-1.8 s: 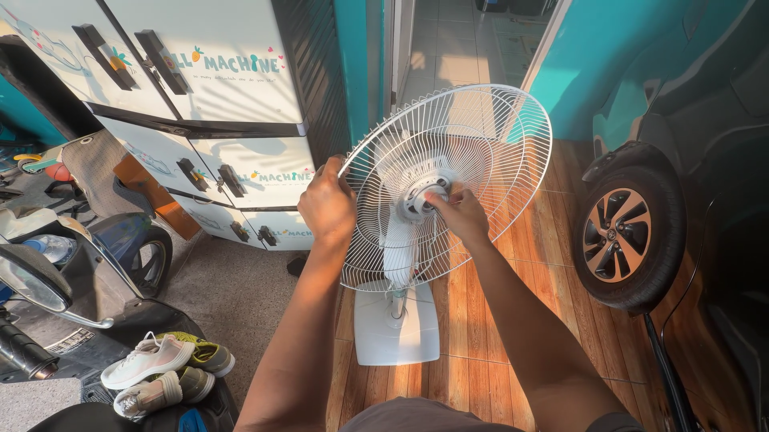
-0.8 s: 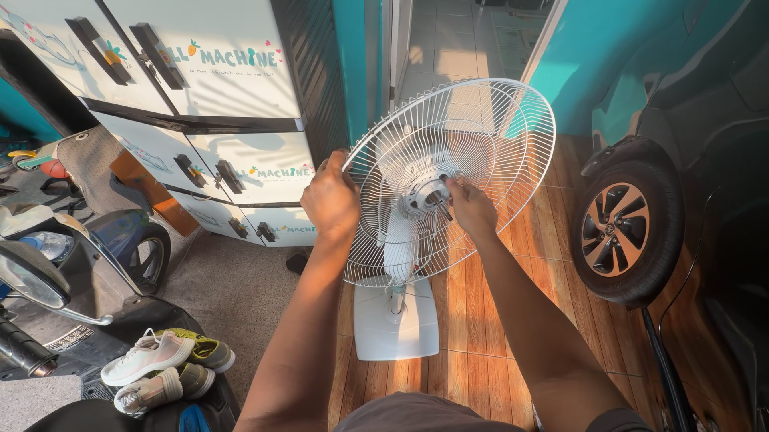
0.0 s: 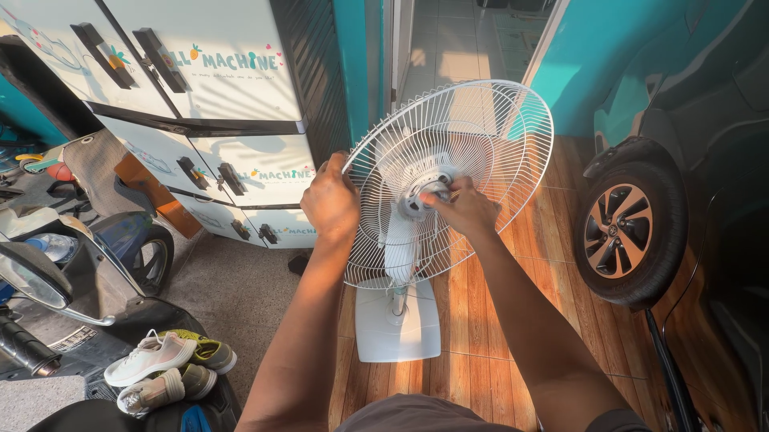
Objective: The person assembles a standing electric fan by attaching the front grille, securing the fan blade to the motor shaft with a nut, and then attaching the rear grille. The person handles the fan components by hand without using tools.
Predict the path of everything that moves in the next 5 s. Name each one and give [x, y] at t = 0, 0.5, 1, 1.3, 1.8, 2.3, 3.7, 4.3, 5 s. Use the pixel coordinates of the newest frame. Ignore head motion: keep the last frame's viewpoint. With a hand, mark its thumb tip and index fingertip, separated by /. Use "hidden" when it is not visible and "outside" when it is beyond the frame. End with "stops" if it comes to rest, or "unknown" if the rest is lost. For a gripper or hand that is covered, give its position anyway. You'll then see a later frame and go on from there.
right hand: [424, 200]/[454, 193] [448, 187]/[430, 216] [426, 190]/[449, 206] [438, 180]/[449, 209] [442, 186]/[431, 214] [410, 200]/[445, 201] [417, 197]/[449, 216] [433, 184]/[431, 210] [412, 198]/[445, 216]

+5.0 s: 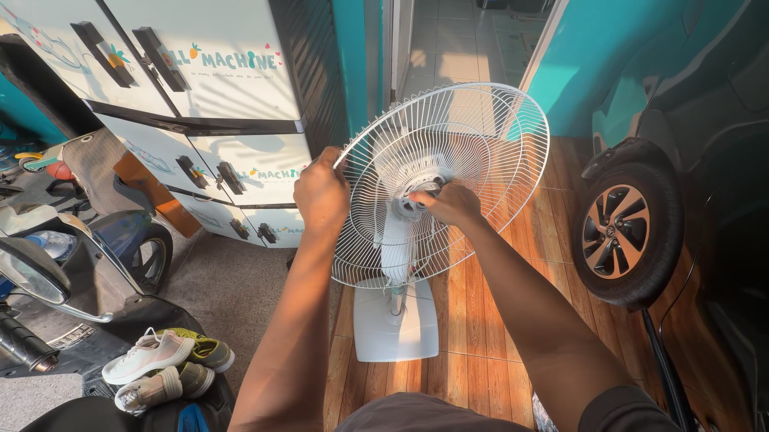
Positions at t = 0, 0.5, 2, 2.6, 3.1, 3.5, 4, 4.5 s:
white wire rear fan grille: [436, 181] [438, 182] [437, 180] [440, 183] [437, 182] [438, 182] [429, 185] [421, 187]
left hand: [333, 167]/[339, 159] [336, 169]/[339, 160] [330, 168]/[335, 157] [337, 168]/[343, 159] [331, 174]/[337, 163] [336, 171]/[340, 164] [368, 172]/[349, 129] [360, 149]/[355, 139]
right hand: [410, 198]/[443, 215] [448, 180]/[412, 208] [435, 182]/[428, 205] [416, 195]/[436, 217] [432, 179]/[420, 208] [412, 195]/[438, 213] [427, 182]/[412, 216] [408, 198]/[431, 213]

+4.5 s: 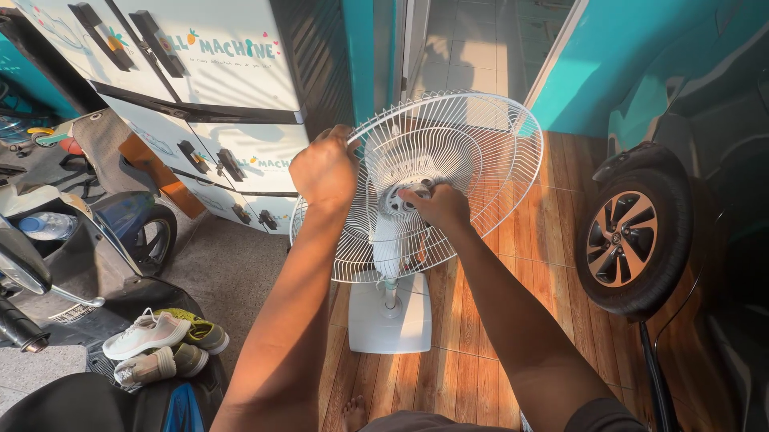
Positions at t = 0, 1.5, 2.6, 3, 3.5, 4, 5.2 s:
left hand: [351, 145]/[345, 135] [393, 211]/[401, 180] [372, 206]/[402, 182] stops
right hand: [401, 197]/[425, 212] [423, 184]/[401, 207] [429, 185]/[401, 213] [416, 186]/[429, 214] [403, 193]/[434, 204] [431, 181]/[405, 207] [432, 182]/[406, 205]

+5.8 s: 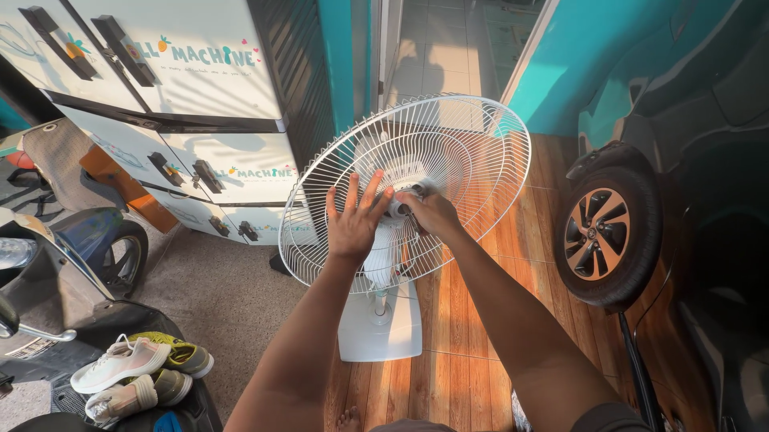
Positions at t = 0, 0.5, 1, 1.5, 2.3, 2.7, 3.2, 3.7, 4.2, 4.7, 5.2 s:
white wire rear fan grille: [405, 192] [404, 192] [404, 193] [407, 193] [421, 209] [355, 408] stops
white plastic grille lock nut: [406, 203] [405, 207] [403, 207] [405, 206] [415, 214] [428, 227] stops
left hand: [365, 213]/[391, 190] [362, 213]/[391, 191] [363, 216]/[390, 192] [360, 219]/[389, 196] [367, 276]/[354, 236] [355, 337]/[328, 300] outside outside outside outside outside
right hand: [398, 195]/[414, 222] [412, 192]/[403, 215] [418, 193]/[395, 219] [418, 192]/[395, 215] [407, 217]/[409, 206] [371, 290]/[368, 266] [309, 418]/[302, 383] outside outside outside outside

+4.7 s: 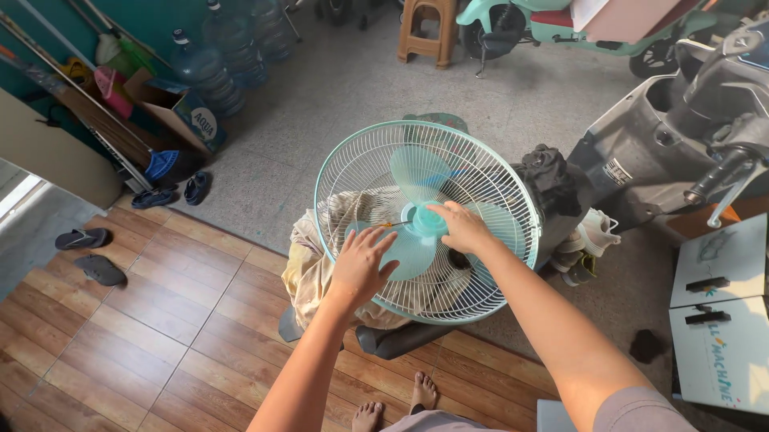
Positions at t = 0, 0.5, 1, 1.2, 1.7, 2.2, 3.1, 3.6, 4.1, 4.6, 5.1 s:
translucent teal fan blade: [429, 218] [429, 222] [460, 186] [497, 187] [546, 220] [532, 210] [706, 390] outside outside outside outside
black blade cap nut: [458, 257] [458, 257] [458, 257] [458, 257] [471, 262] [464, 246] [559, 346] outside outside outside hidden
left hand: [397, 263]/[394, 232] [396, 262]/[391, 234] [399, 256]/[395, 232] [434, 262]/[431, 249] [457, 269]/[467, 260] [473, 259]/[457, 243] [591, 360]/[580, 357] outside outside outside outside
right hand: [445, 240]/[429, 205] [439, 243]/[421, 204] [463, 212]/[448, 168] [488, 214]/[503, 166] [528, 243]/[563, 200] [512, 236]/[546, 193] [730, 423]/[712, 391] outside outside outside outside

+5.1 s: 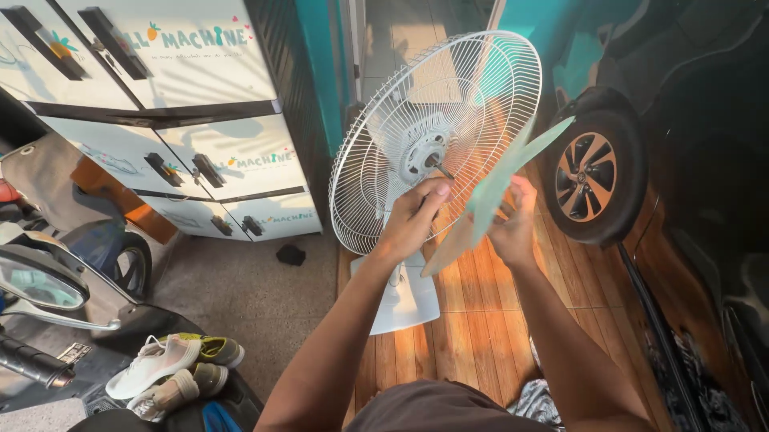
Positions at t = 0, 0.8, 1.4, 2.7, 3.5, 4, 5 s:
translucent teal fan blade: [490, 198] [489, 197] [502, 203] [478, 193] [469, 192] stops
left hand: [446, 189]/[450, 183] [468, 263]/[472, 227] [455, 246]/[453, 231] [369, 174]/[382, 152] [348, 172]/[349, 133] [364, 174]/[377, 135] [415, 136]/[414, 125]
right hand: [470, 217]/[507, 178] [493, 206]/[485, 191] [510, 223]/[504, 189] [474, 202]/[489, 174] [468, 197]/[483, 179] [459, 197]/[480, 176] [456, 214]/[473, 178]

